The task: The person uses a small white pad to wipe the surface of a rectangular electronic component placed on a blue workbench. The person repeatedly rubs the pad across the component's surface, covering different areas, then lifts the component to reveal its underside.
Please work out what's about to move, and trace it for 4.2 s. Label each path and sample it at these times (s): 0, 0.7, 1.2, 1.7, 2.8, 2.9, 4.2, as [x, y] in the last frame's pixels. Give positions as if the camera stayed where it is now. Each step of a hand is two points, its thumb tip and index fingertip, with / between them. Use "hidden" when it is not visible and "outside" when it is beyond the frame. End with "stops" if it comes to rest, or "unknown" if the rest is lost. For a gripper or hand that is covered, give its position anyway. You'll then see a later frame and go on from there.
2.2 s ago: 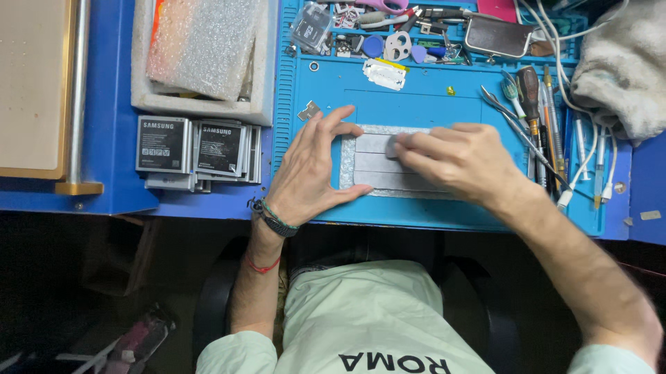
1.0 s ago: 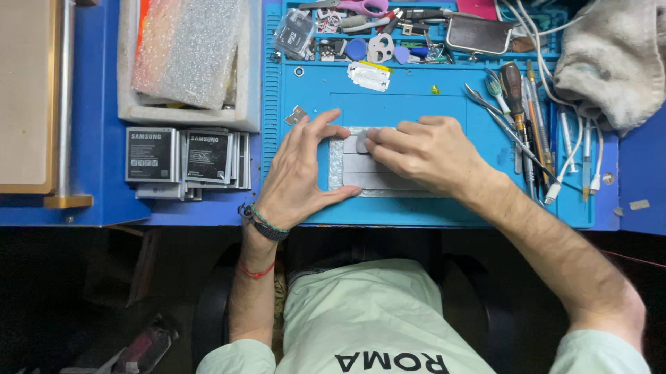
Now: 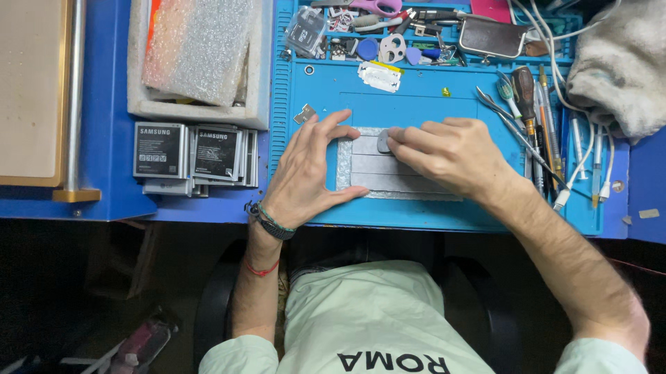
small silver-white pick-shaped pad: [385, 141] [380, 154] [361, 157] [358, 150] [363, 159] [360, 156] [387, 161]
right hand: [404, 139]/[396, 142] [399, 158]/[390, 156] [378, 157]/[382, 168] [374, 150]/[376, 158] [381, 160]/[377, 162] [379, 161]/[376, 161] [400, 164]/[401, 171]

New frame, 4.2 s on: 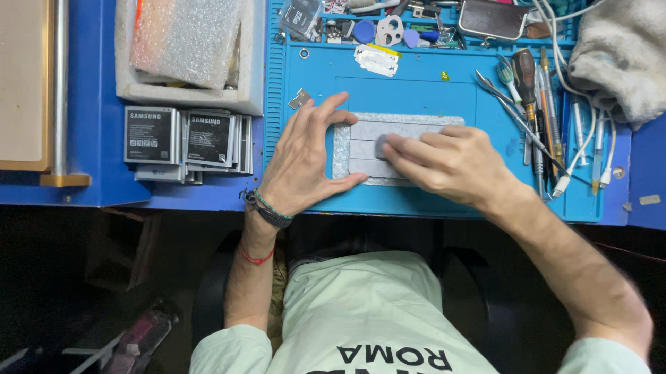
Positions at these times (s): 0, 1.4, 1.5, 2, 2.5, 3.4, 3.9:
small silver-white pick-shaped pad: [383, 146] [381, 159] [359, 157] [374, 155] [383, 160] [395, 165] [372, 158]
right hand: [396, 149]/[398, 156] [396, 164]/[399, 168] [371, 164]/[374, 166] [389, 162]/[389, 164] [399, 166]/[401, 169] [412, 167]/[412, 176] [384, 162]/[387, 168]

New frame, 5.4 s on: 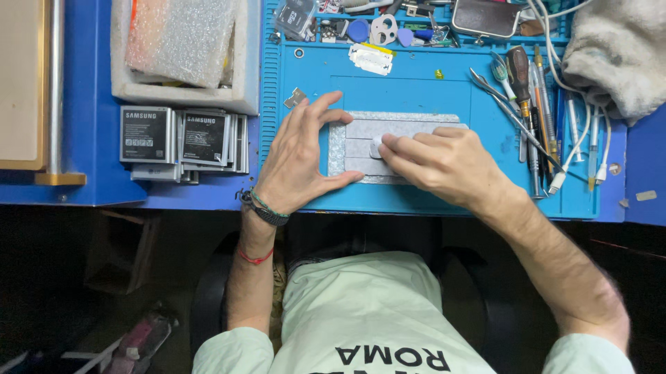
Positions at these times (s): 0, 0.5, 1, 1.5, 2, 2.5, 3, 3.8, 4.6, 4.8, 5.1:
small silver-white pick-shaped pad: [378, 146] [401, 155] [407, 160] [393, 154] [397, 147] [415, 153] [425, 155] [405, 150] [412, 159] [438, 161] [440, 163]
right hand: [394, 149]/[393, 157] [417, 156]/[415, 168] [423, 161]/[423, 171] [405, 159]/[408, 166] [408, 151]/[409, 158] [428, 156]/[429, 164] [448, 162]/[434, 158] [422, 161]/[412, 152] [433, 169]/[416, 163] [467, 165]/[448, 164] [473, 166]/[450, 167]

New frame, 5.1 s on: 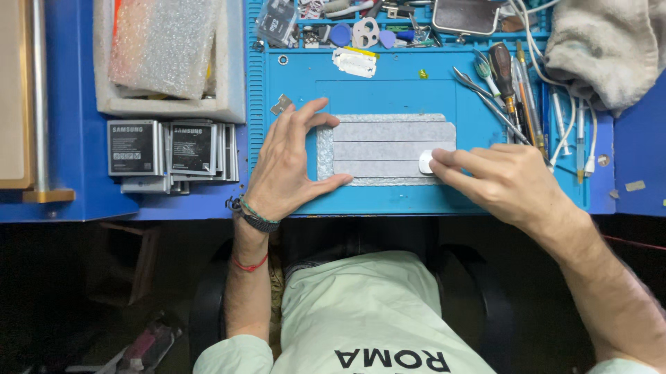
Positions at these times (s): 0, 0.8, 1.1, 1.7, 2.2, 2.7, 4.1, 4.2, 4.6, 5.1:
small silver-white pick-shaped pad: [427, 161] [412, 156] [423, 155] [435, 154] [427, 153] [424, 153] [413, 151] [432, 151] [411, 149] [424, 147]
right hand: [459, 163]/[436, 165] [436, 165]/[419, 160] [448, 162]/[432, 159] [464, 154]/[447, 157] [448, 160]/[437, 158] [453, 158]/[435, 157] [437, 159]/[422, 156] [459, 152]/[440, 153] [429, 158]/[418, 152] [446, 154]/[431, 151]

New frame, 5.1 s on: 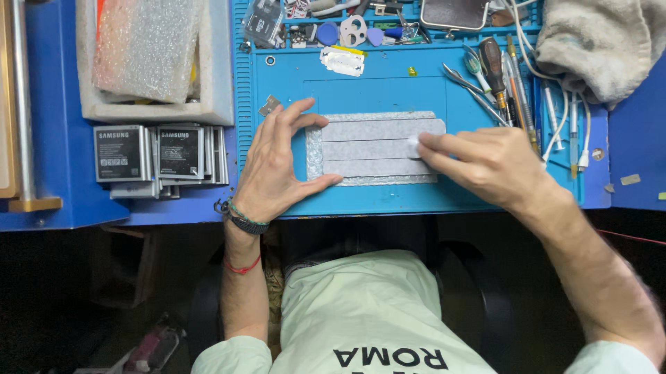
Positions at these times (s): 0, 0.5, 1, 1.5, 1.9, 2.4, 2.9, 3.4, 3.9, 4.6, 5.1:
small silver-white pick-shaped pad: [414, 146] [434, 144] [442, 145] [431, 151] [431, 151] [439, 155] [444, 158] [516, 142] [491, 174] [481, 176] hidden
left hand: [342, 177]/[311, 104] [340, 176]/[307, 103] [340, 177]/[306, 102] [341, 175]/[308, 101] [341, 177]/[308, 102] [341, 176]/[308, 102] [341, 178]/[310, 104] [342, 178]/[311, 103] [342, 175]/[322, 111] [406, 192]/[404, 120] [420, 174]/[409, 114]
right hand: [436, 153]/[422, 150] [458, 147]/[443, 148] [472, 145]/[451, 147] [457, 157]/[439, 152] [454, 155]/[437, 156] [469, 155]/[450, 157] [473, 160]/[453, 161] [515, 145]/[510, 153] [503, 181]/[515, 173] [507, 182]/[496, 173] [496, 173]/[487, 165]

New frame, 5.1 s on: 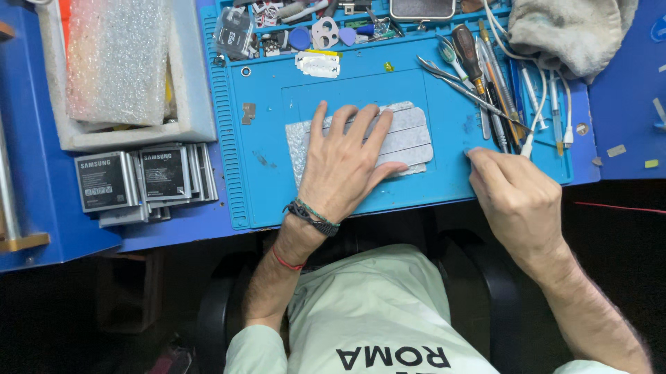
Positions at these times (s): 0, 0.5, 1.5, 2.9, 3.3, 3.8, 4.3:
right hand: [481, 160]/[472, 153] [453, 139]/[443, 128] [435, 158]/[424, 148] [427, 145]/[421, 136] [439, 144]/[428, 136] [430, 156]/[424, 148] [433, 146]/[422, 137]

